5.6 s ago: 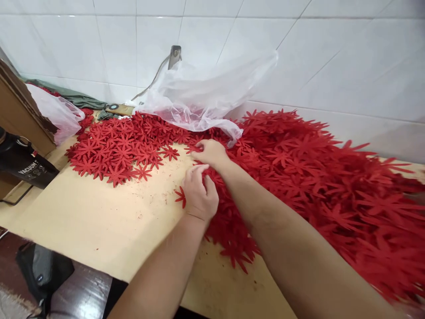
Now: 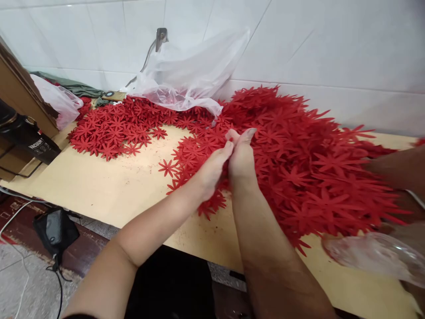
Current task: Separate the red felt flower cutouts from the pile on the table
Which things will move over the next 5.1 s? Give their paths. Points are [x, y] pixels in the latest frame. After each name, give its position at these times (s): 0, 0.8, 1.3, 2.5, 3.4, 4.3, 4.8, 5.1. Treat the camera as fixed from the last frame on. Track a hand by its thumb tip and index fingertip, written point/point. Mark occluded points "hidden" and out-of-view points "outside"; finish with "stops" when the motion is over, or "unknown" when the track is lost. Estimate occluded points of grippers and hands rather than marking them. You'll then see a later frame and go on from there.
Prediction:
bunch of red felt flower cutouts: hidden hidden hidden [205, 159] [210, 160] [216, 156] stops
left hand: [231, 144]/[248, 140] [208, 147]/[208, 146] [212, 151]/[207, 151] [200, 152]/[198, 154] [217, 155]/[209, 153] [222, 159]/[216, 156] [209, 155]/[203, 156] [209, 156]/[203, 156]
right hand: [254, 126]/[224, 125] outside/[416, 241] [393, 245]/[377, 242] [210, 168]/[210, 149] [209, 166]/[214, 158] [226, 148]/[224, 161] [235, 151]/[240, 153] [235, 150]/[235, 155]

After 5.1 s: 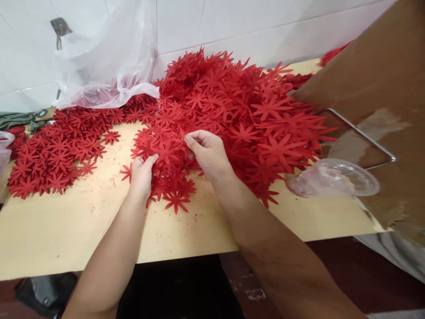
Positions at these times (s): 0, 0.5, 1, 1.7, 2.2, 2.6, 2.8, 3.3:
left hand: [159, 153]/[154, 156] [166, 151]/[163, 147] [179, 157]/[174, 152] [172, 152]/[168, 158] [172, 153]/[166, 159] [173, 153]/[167, 152] [171, 152]/[167, 154] [174, 152]/[167, 161]
right hand: [180, 137]/[183, 141] [162, 154]/[169, 154] [170, 142]/[172, 151] [173, 140]/[172, 144] [180, 136]/[180, 140] [183, 136]/[182, 133] [176, 141]/[174, 140] [185, 134]/[195, 138]

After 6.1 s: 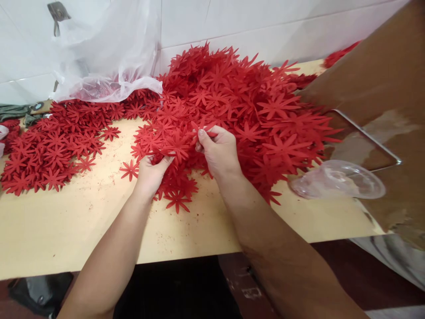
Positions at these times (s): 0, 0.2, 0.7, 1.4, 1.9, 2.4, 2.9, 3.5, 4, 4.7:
bunch of red felt flower cutouts: [172, 148] [171, 146] [168, 150] [162, 151] [159, 156] [168, 148] [170, 144] [168, 147] [169, 145] [166, 145]
left hand: [180, 152]/[173, 155] [177, 151]/[170, 155] [181, 154]/[173, 156] [163, 145]/[163, 153] [153, 143]/[155, 148] [156, 148]/[156, 145] [162, 144]/[166, 147] [174, 152]/[164, 148] [170, 149]/[164, 155] [165, 148]/[158, 157]
right hand: [195, 125]/[199, 140] [197, 124]/[201, 140] [171, 154]/[174, 150] [170, 149]/[170, 139] [168, 156]/[168, 155] [180, 145]/[185, 139] [178, 142]/[184, 139] [182, 137]/[181, 151] [183, 133]/[185, 152] [191, 131]/[190, 141]

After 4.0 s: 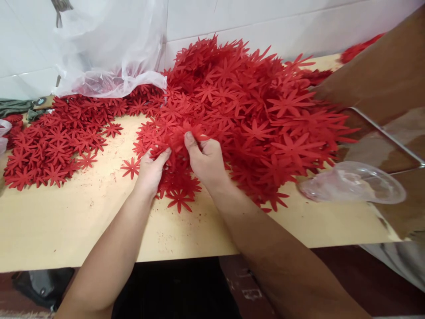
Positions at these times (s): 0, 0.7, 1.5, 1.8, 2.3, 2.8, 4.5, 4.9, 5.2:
bunch of red felt flower cutouts: [173, 143] [169, 142] [168, 148] [161, 145] [137, 141] [119, 140] [143, 135] [145, 138] [146, 139]
large pile of red felt flowers: [237, 113] [237, 113] [237, 113] [237, 113] [237, 113] [233, 120] [236, 121] [249, 111] [249, 111]
left hand: [173, 147]/[167, 152] [168, 146]/[161, 155] [175, 147]/[169, 145] [166, 143]/[159, 142] [145, 137]/[144, 144] [122, 135]/[123, 142] [152, 136]/[148, 140] [152, 136]/[148, 142] [154, 137]/[154, 145]
right hand: [187, 129]/[188, 149] [195, 128]/[194, 139] [177, 142]/[181, 155] [185, 132]/[184, 142] [171, 149]/[179, 128] [158, 185]/[164, 143] [216, 108]/[232, 99] [185, 93]/[199, 75] [153, 142]/[151, 140]

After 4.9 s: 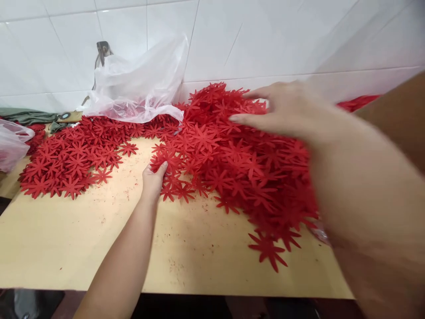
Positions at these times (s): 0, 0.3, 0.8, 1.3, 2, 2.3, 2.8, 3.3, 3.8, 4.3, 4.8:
bunch of red felt flower cutouts: [163, 160] [164, 162] [165, 162] [169, 165] [171, 163] [171, 163] [170, 163] [169, 162] [172, 161] [170, 161] [168, 161]
left hand: [171, 160]/[165, 164] [173, 161]/[171, 169] [173, 162]/[172, 168] [182, 168]/[176, 165] [175, 165]/[168, 166] [182, 167]/[174, 167] [180, 166]/[173, 166] [180, 166]/[174, 171] [180, 165]/[179, 170] [178, 165]/[174, 167] [174, 165]/[171, 165]
right hand: [207, 129]/[219, 115] [171, 166]/[168, 163] [188, 153]/[194, 159] [179, 164]/[191, 170] [191, 156]/[194, 151] [183, 163]/[181, 167] [185, 158]/[184, 148] [188, 156]/[188, 147] [184, 157]/[183, 158] [187, 154]/[199, 161] [194, 159]/[199, 159]

